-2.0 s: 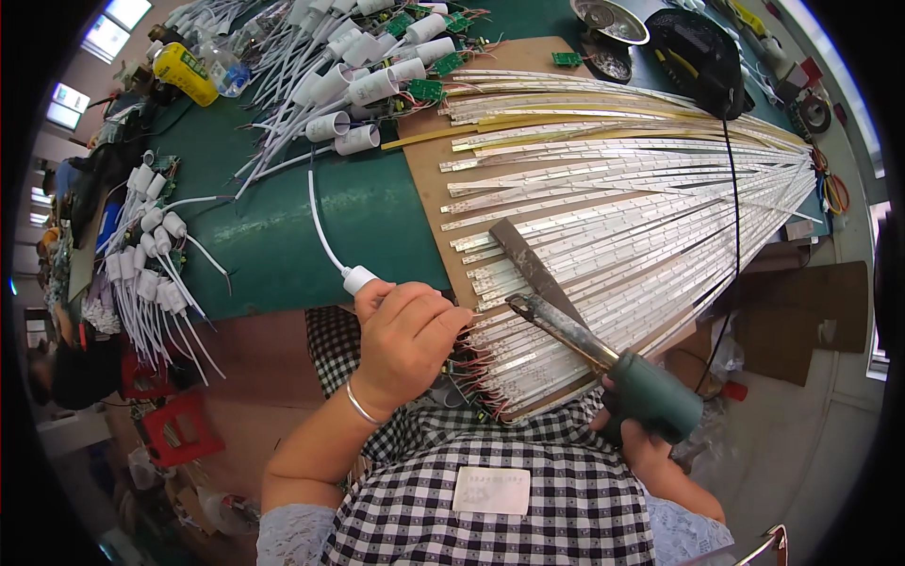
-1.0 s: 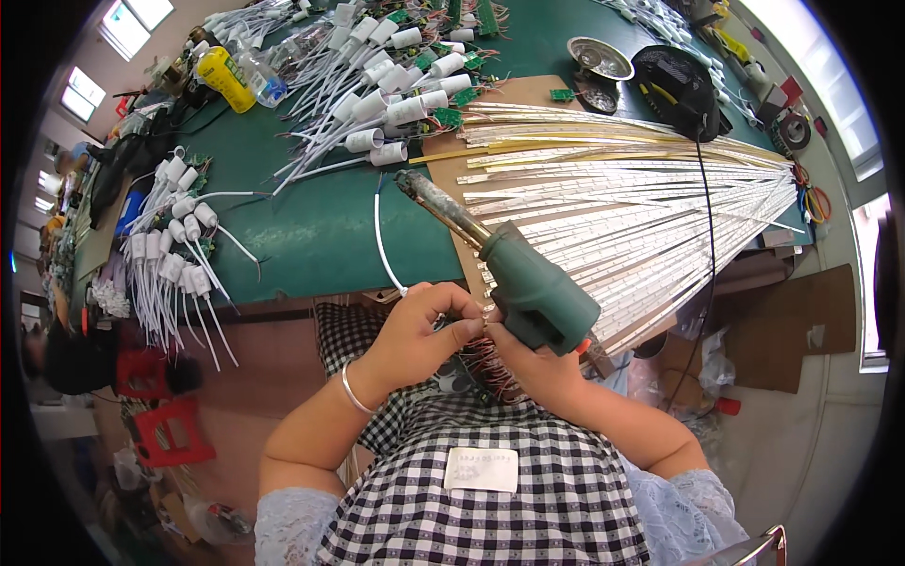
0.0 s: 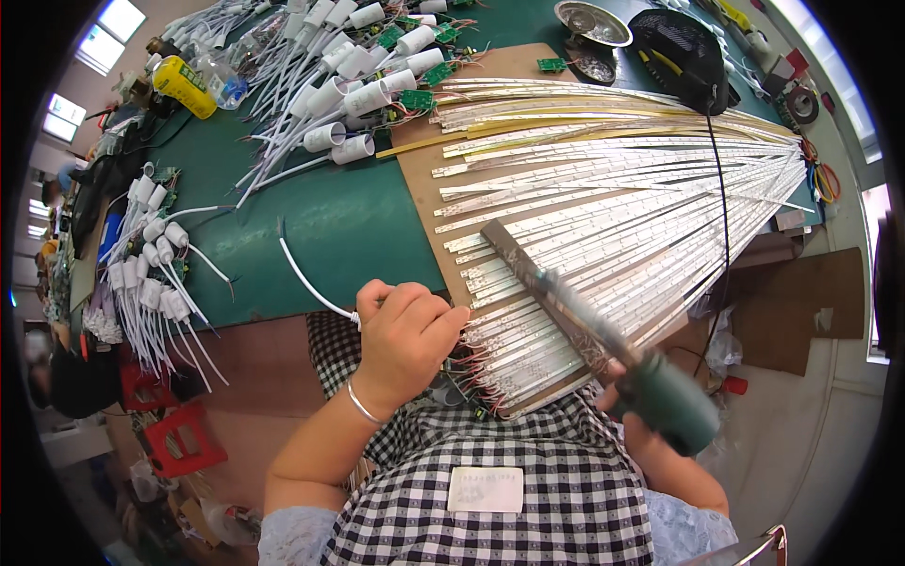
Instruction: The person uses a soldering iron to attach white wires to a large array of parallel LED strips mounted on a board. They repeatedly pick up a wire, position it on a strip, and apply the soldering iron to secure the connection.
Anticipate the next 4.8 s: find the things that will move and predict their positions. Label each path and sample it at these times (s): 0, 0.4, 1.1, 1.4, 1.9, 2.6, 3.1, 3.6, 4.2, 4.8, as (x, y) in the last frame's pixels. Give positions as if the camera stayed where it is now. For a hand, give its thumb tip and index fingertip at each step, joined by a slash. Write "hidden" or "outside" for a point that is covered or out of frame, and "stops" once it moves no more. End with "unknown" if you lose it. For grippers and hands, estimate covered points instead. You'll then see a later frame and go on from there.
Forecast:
green soldering iron: (643, 379) (617, 382) (595, 381) (597, 385) (594, 383) (596, 386) (592, 380) (617, 367) (617, 374) (607, 369)
right hand: (609, 398)/(602, 375) (597, 422)/(598, 386) (586, 427)/(585, 387) (581, 438)/(582, 393) (578, 436)/(583, 390) (588, 428)/(584, 396) (604, 411)/(582, 392) (601, 414)/(603, 369) (600, 419)/(600, 393) (593, 416)/(594, 389)

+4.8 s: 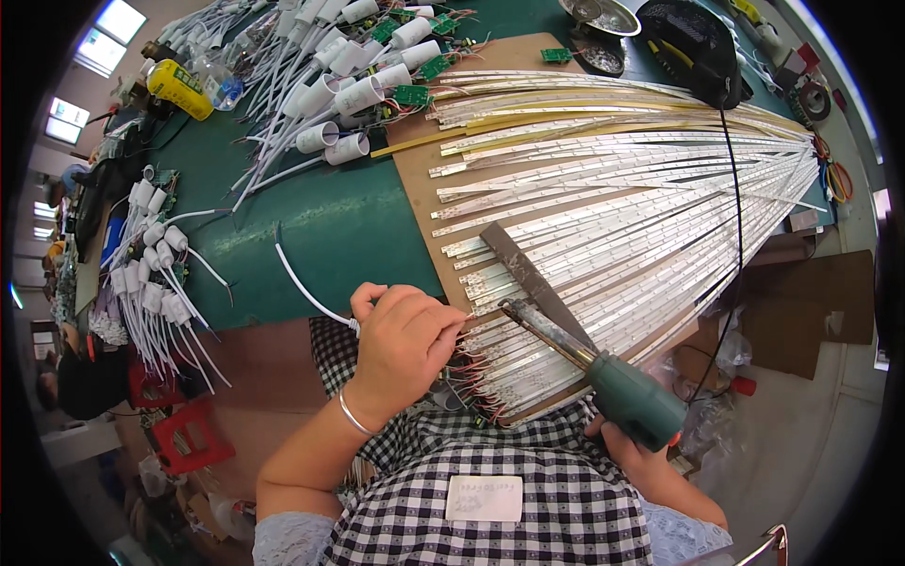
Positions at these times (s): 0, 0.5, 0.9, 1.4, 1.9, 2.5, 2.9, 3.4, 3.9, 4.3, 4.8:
green soldering iron: (612, 378) (609, 381) (595, 388) (594, 390) (618, 386) (625, 381) (625, 381) (631, 381) (632, 381) (632, 379) (639, 373)
white socket with cable and circuit board: (356, 325) (362, 329) (363, 328) (362, 329) (362, 328) (362, 328) (362, 327) (352, 326) (360, 341) stops
left hand: (452, 324)/(456, 321) (459, 317)/(461, 320) (457, 319)/(459, 322) (460, 319)/(458, 323) (462, 320)/(459, 323) (458, 319)/(458, 323) (457, 320)/(459, 323) (450, 326)/(447, 324) (452, 336)/(453, 332) (454, 349)/(468, 340) (445, 344)/(469, 329)
right hand: (596, 427)/(598, 399) (593, 430)/(596, 404) (581, 446)/(590, 399) (577, 452)/(595, 390) (592, 432)/(604, 389) (601, 427)/(608, 392) (601, 427)/(609, 394) (604, 428)/(609, 391) (604, 430)/(611, 389) (611, 429)/(611, 382) (618, 422)/(624, 373)

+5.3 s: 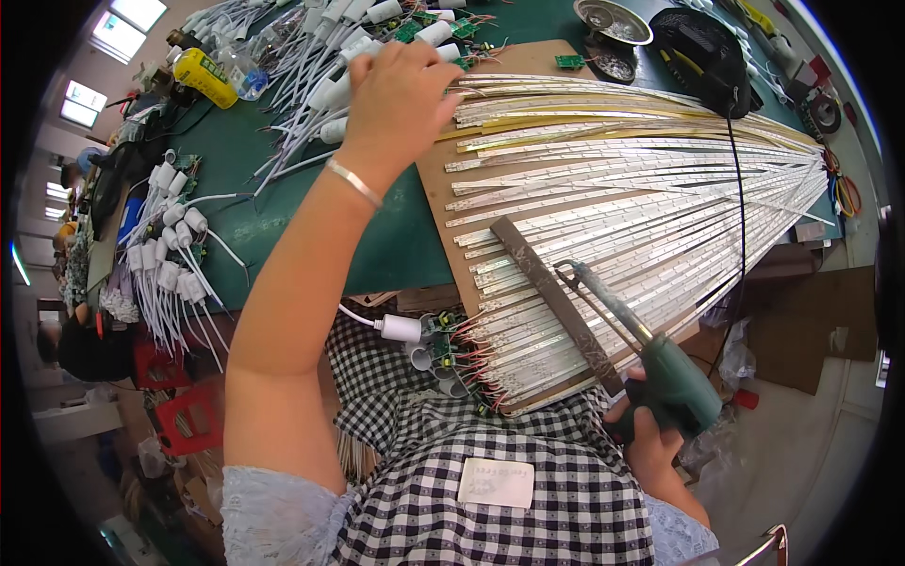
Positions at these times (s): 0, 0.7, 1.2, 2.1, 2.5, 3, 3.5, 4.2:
green soldering iron: (662, 359) (663, 351) (645, 363) (622, 370) (611, 383) (608, 387) (626, 380) (619, 388)
white socket with cable and circuit board: (353, 45) outside (380, 250) (380, 254) (379, 257) (378, 259) (393, 280) (393, 292)
left hand: (455, 90)/(456, 76) outside (456, 307)/(456, 302) (464, 309)/(462, 305) (464, 314)/(463, 315) (464, 310)/(459, 314) (463, 331)/(461, 328) (470, 327)/(471, 325)
right hand: (636, 409)/(639, 370) (641, 402)/(643, 363) (621, 415)/(633, 367) (606, 425)/(613, 374) (594, 429)/(596, 393) (592, 432)/(592, 396) (604, 426)/(604, 384) (599, 432)/(601, 400)

